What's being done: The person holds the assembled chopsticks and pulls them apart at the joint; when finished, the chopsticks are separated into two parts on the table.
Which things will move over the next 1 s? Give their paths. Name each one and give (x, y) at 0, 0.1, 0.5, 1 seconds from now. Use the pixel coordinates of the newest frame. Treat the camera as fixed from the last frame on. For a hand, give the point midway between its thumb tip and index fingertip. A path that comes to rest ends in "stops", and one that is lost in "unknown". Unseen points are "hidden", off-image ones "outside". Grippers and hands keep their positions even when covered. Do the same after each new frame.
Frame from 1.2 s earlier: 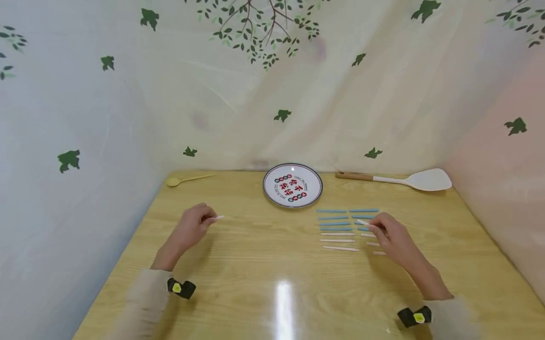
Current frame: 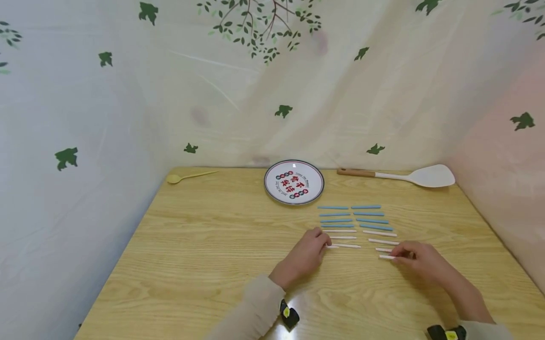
white chopstick tip section: (330, 246) (336, 250) (351, 258) hidden
left hand: (329, 245) (334, 248) (348, 255) unknown

